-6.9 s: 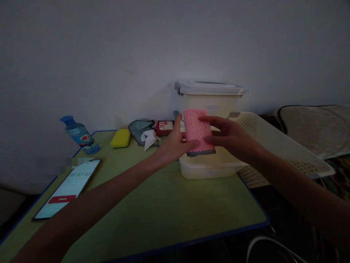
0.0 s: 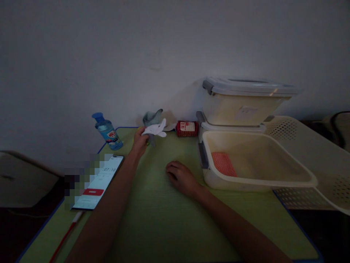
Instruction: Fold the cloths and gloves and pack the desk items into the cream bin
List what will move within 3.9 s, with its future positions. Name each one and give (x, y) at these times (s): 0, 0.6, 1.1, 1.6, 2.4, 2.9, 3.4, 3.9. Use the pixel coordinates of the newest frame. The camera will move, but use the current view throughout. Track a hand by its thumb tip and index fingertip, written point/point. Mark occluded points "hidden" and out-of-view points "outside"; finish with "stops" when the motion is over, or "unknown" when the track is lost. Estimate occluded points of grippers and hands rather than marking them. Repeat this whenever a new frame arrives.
grey-green cloth and white glove bundle: (154, 126) (166, 138) stops
left hand: (150, 134)/(151, 129) (154, 135)/(151, 122) (150, 142)/(151, 134) (153, 141)/(150, 134) (122, 118)/(118, 112) (136, 124)/(128, 113) (189, 137)/(194, 123) (193, 130)/(194, 127)

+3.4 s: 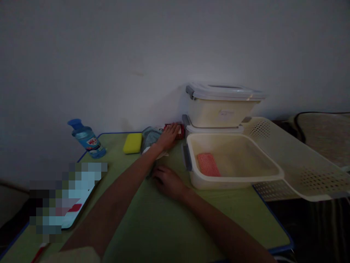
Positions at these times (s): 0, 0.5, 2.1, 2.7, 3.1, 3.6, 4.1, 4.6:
red jar with gold lettering: (175, 131) (176, 132) (157, 154) (160, 158) (159, 152) stops
left hand: (176, 139)/(180, 125) (179, 132)/(181, 129) unknown
right hand: (155, 179)/(151, 180) (155, 179)/(148, 178) (156, 167)/(166, 148) (156, 170)/(174, 146) (163, 161)/(174, 144) (165, 158)/(168, 146) stops

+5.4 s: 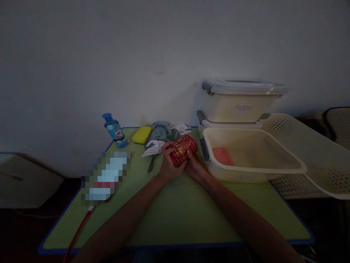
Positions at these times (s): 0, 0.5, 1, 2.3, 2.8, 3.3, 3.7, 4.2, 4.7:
red jar with gold lettering: (182, 149) (183, 146) (184, 149) (175, 151) (178, 156) (192, 145) (246, 129) (260, 144) (251, 149)
left hand: (186, 159)/(175, 148) (186, 157)/(179, 141) (189, 164)/(176, 144) (179, 165)/(161, 147) unknown
right hand: (187, 150)/(181, 144) (192, 144)/(182, 140) unknown

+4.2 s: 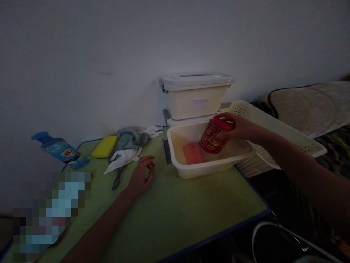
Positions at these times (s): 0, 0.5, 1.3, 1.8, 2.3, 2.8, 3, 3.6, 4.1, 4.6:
red jar with gold lettering: (217, 134) (212, 140) (211, 145) (210, 144) (210, 144) (210, 145) (210, 145) (211, 145) stops
left hand: (151, 168)/(154, 160) (154, 168)/(157, 164) (156, 170)/(161, 167) (156, 170)/(161, 169) (156, 170)/(161, 169) (157, 170)/(162, 170) (157, 170)/(162, 170) (158, 170)/(163, 170) (153, 167)/(160, 167) (161, 90)/(155, 73)
right hand: (216, 134)/(213, 120) (211, 148)/(209, 129) (217, 149)/(203, 136) (216, 147)/(202, 134) (222, 138)/(210, 142) (222, 138)/(210, 141) (221, 138)/(210, 140) (221, 137)/(211, 140) (222, 125)/(217, 127) (239, 73)/(234, 75)

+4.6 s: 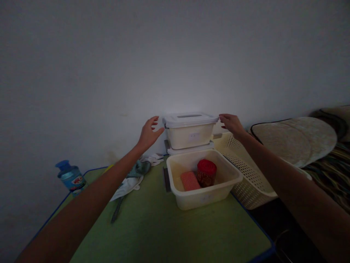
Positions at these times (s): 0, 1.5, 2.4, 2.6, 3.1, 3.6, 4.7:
white bin lid with grey handle: (190, 118) (198, 120) (201, 157) (201, 162) (201, 167) (201, 170) (201, 171)
left hand: (164, 128)/(159, 117) (182, 133)/(173, 120) (182, 186)/(172, 163) (181, 187)/(172, 167) (181, 190)/(174, 172) (181, 196)/(175, 177) (183, 167)/(185, 155)
right hand: (219, 117)/(216, 117) (221, 127)/(225, 115) (232, 175)/(239, 153) (230, 176)/(236, 157) (230, 179)/(233, 162) (232, 184)/(233, 165) (218, 156)/(214, 145)

